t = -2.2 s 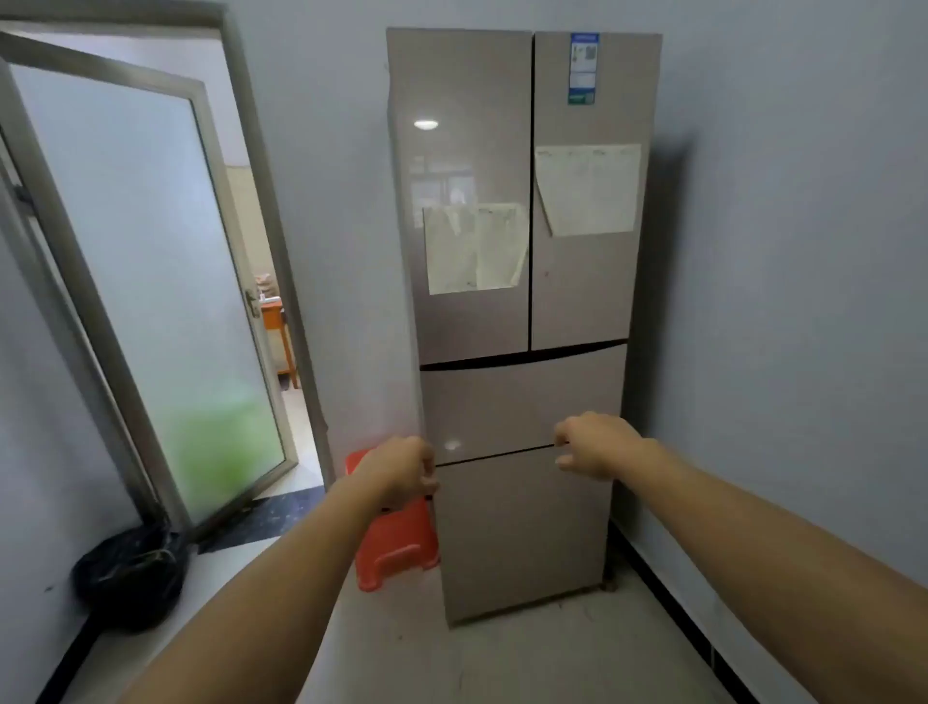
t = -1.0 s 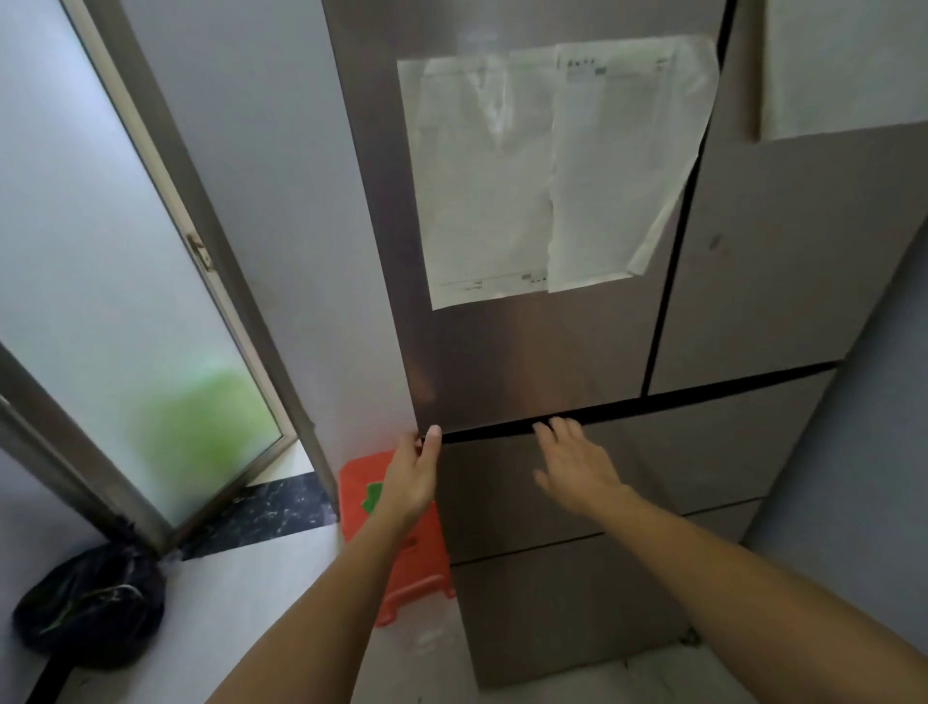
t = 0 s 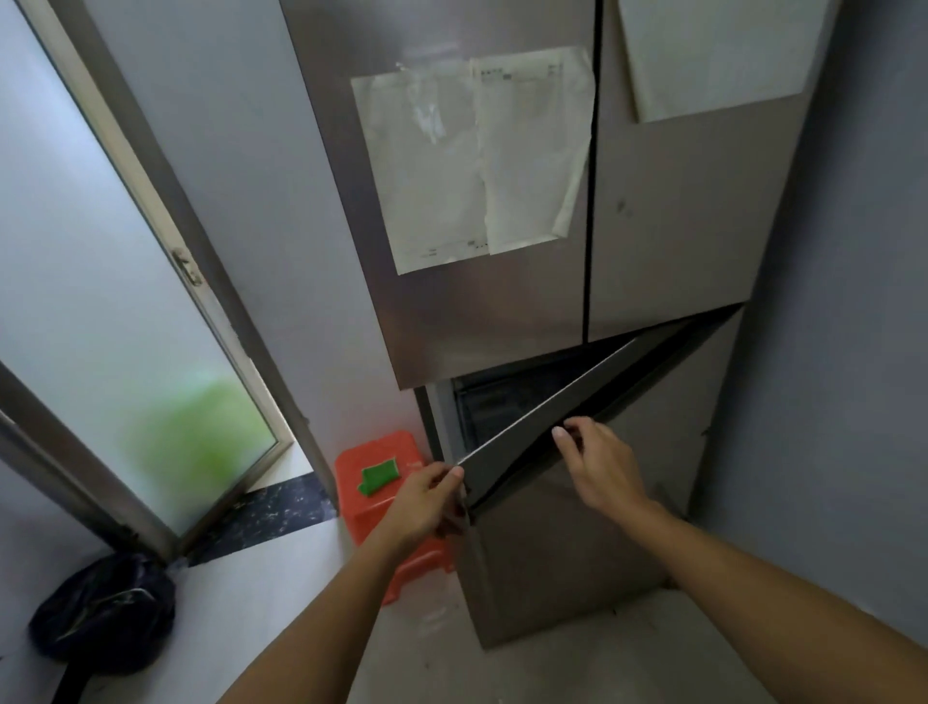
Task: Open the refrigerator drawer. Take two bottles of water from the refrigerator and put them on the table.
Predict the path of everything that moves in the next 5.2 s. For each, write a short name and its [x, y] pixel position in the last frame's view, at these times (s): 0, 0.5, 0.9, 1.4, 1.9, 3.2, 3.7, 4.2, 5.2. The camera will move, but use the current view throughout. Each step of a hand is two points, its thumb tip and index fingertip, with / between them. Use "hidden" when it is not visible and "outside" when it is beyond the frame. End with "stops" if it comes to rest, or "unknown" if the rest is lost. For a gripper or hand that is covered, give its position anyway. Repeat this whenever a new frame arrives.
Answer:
refrigerator compartment door: [609, 414] [736, 544] [835, 519] [887, 483] [924, 496] [822, 436] stops
clear plastic refrigerator drawer: [508, 399] [508, 399] [508, 399] [508, 399] [508, 399] [553, 401] [579, 425] [609, 444] [605, 453]
water bottle with red-and-white label: hidden hidden hidden hidden hidden hidden [700, 379] [700, 379] [626, 421]
left hand: [458, 469]/[464, 489] [578, 590]/[574, 617] [878, 525]/[866, 526] outside [915, 446]/[888, 428] [484, 393]/[502, 394] [508, 449]/[535, 455] [555, 498]/[580, 500] [541, 456]/[540, 469]
right hand: [560, 427]/[564, 427] [747, 533]/[789, 482] outside outside outside [630, 357]/[618, 358] [669, 399]/[662, 413] [706, 431]/[695, 449] [622, 426]/[634, 439]

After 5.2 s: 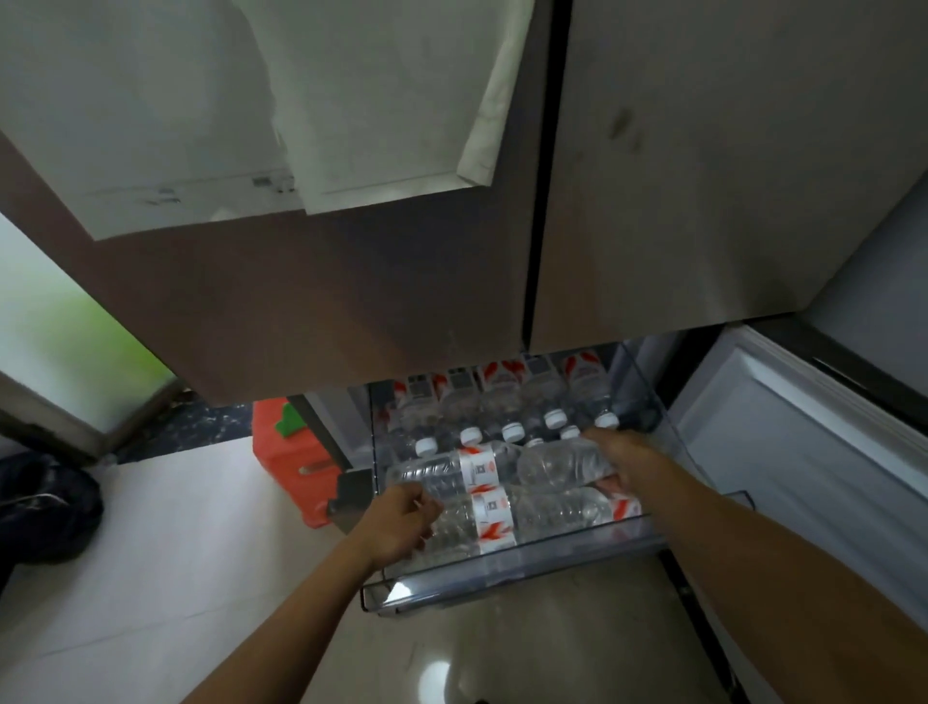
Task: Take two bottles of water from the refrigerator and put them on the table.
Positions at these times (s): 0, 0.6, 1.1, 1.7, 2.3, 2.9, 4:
water bottle with red-and-white label: [568, 462] [518, 457] [442, 482] [448, 514] [439, 518] outside hidden
water bottle with red-and-white label: [457, 470] [457, 470] [458, 471] [460, 472] [541, 458] outside hidden
left hand: [437, 501]/[433, 518] [407, 422]/[409, 443] [422, 412]/[402, 436] [388, 469]/[370, 481] [436, 440]/[415, 439] outside unknown
right hand: [572, 437]/[586, 446] [499, 461]/[530, 422] [436, 529]/[441, 478] [513, 434]/[513, 461] [563, 395]/[575, 397] outside/[640, 698] unknown

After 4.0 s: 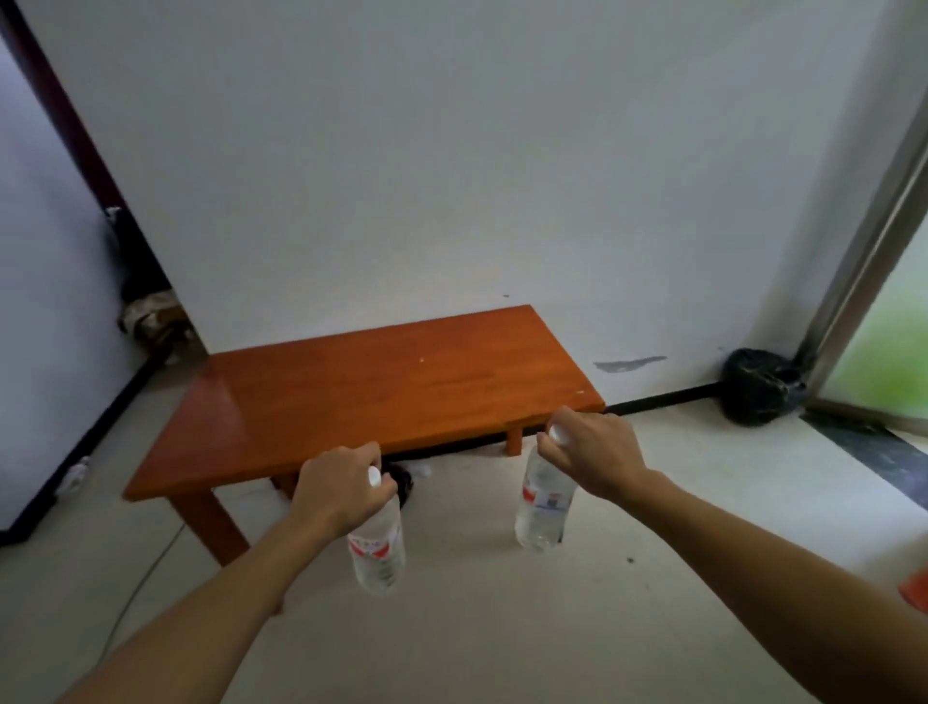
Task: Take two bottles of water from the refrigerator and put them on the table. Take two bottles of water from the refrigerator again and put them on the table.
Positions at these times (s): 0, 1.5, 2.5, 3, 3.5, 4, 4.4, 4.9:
water bottle with red-and-white label: [376, 537] [219, 357] [246, 337] [245, 334] [245, 334] hidden hidden hidden
water bottle with red-and-white label: [547, 496] [271, 335] [265, 325] [266, 326] [266, 326] hidden hidden hidden
left hand: [397, 470]/[375, 476] [206, 311]/[200, 310] [223, 305]/[226, 295] [234, 311]/[239, 310] [338, 332]/[347, 330] [514, 486]/[530, 482] [813, 635]/[831, 631] outside
right hand: [532, 432]/[555, 435] [255, 301]/[264, 300] [258, 303]/[253, 286] [274, 309]/[284, 305] [366, 352]/[381, 349] [548, 564]/[583, 567] outside outside

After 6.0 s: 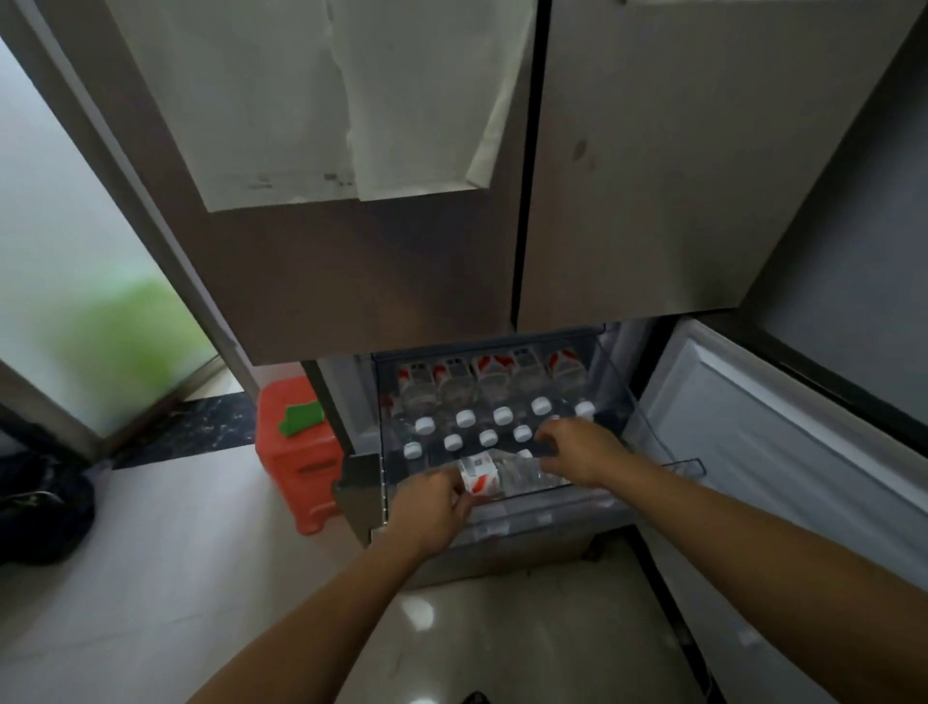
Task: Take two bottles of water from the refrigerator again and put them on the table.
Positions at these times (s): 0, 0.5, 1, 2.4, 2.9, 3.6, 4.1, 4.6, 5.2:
water bottle with red-and-white label: [580, 496] [558, 481] [544, 420] [419, 458] [442, 440] outside hidden hidden hidden
water bottle with red-and-white label: [486, 476] [486, 476] [486, 476] [476, 452] [550, 413] outside hidden hidden hidden
left hand: [471, 489]/[465, 493] [459, 478]/[452, 491] [479, 453]/[474, 479] [407, 398]/[394, 413] [425, 369]/[406, 382] outside unknown
right hand: [538, 463]/[535, 441] [528, 500]/[516, 468] [558, 362]/[560, 364] [506, 409]/[509, 423] [570, 331]/[578, 333] outside unknown

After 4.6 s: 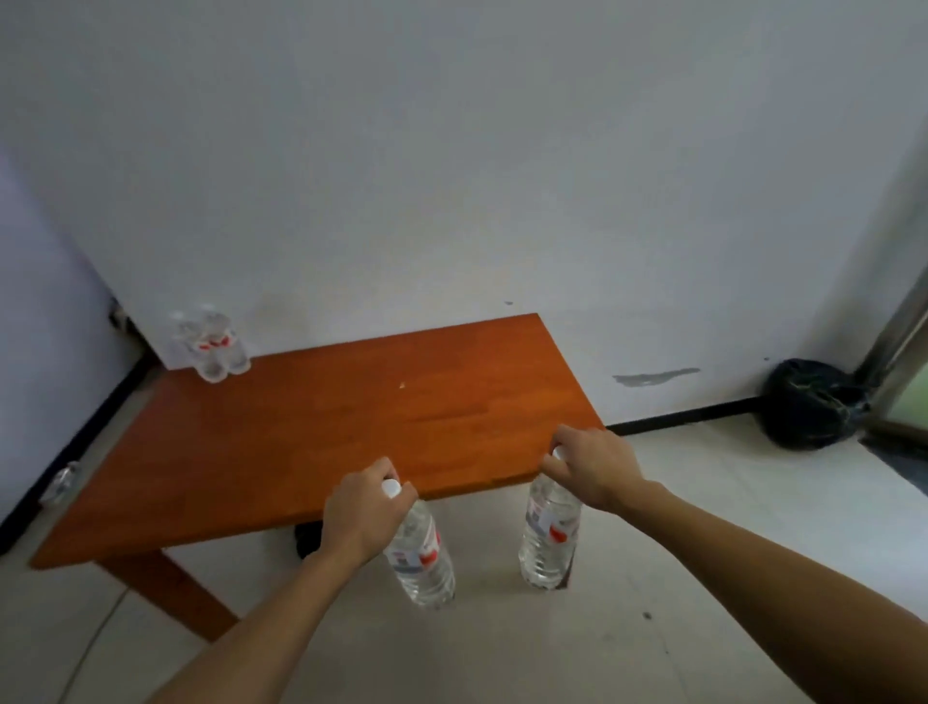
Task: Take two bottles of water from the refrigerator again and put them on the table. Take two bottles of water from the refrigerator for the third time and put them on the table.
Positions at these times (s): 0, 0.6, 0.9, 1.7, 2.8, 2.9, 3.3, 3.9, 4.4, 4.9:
water bottle with red-and-white label: [416, 549] [253, 457] [188, 427] [201, 355] [212, 355] [212, 355] [212, 355] hidden hidden hidden
water bottle with red-and-white label: [551, 525] [363, 404] [293, 397] [247, 338] [245, 341] [245, 341] [245, 341] hidden hidden hidden
left hand: [410, 480]/[397, 494] [231, 403]/[220, 410] [168, 378]/[153, 382] [189, 323]/[180, 321] [194, 351]/[195, 348] [205, 363]/[206, 360] [306, 393]/[313, 388] outside outside outside
right hand: [535, 451]/[555, 455] [336, 363]/[353, 357] [269, 354]/[286, 353] [229, 311]/[239, 309] [251, 355]/[269, 348] [262, 370]/[281, 362] [352, 433]/[376, 427] outside outside unknown

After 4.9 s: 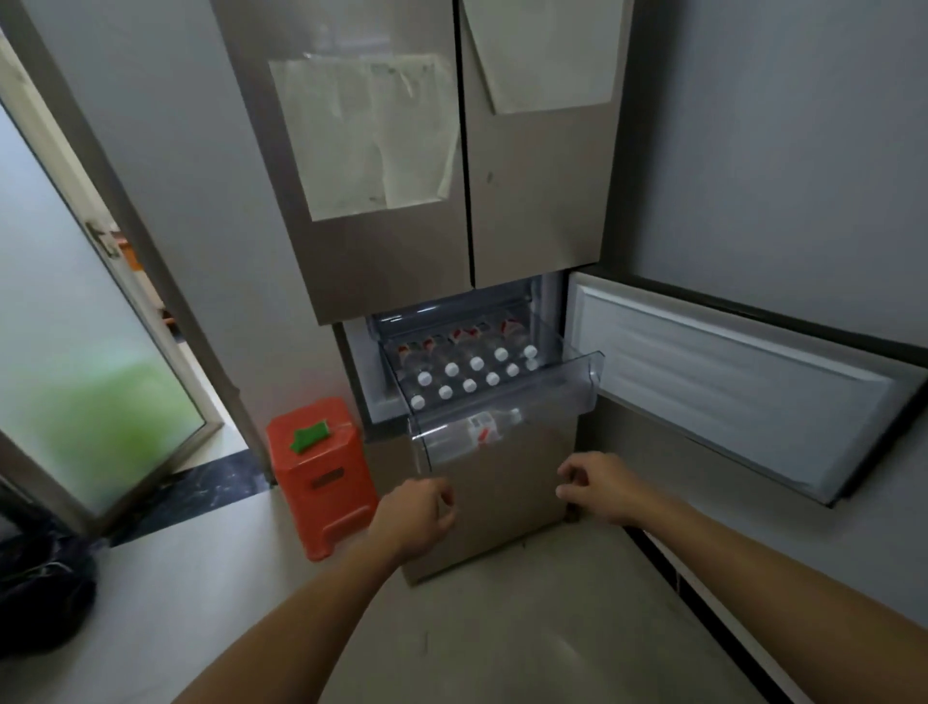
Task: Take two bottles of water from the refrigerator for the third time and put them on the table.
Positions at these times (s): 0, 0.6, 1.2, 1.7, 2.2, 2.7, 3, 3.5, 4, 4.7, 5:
water bottle with red-and-white label: [473, 433] [473, 433] [478, 425] [475, 391] [503, 354] [492, 358] [480, 355] [482, 316] [487, 352] outside hidden
left hand: [455, 509]/[452, 505] [453, 397]/[447, 397] [453, 386]/[448, 399] [451, 386]/[442, 401] [434, 367]/[417, 369] [430, 361]/[416, 364] [412, 342]/[401, 343] [409, 308]/[397, 313] [402, 330]/[378, 351] unknown
right hand: [555, 492]/[558, 476] [508, 362]/[510, 362] [504, 409]/[505, 414] [497, 369]/[500, 373] [520, 335]/[521, 336] [499, 338]/[514, 338] [479, 335]/[492, 332] [472, 288]/[479, 288] [464, 307]/[468, 313] outside unknown

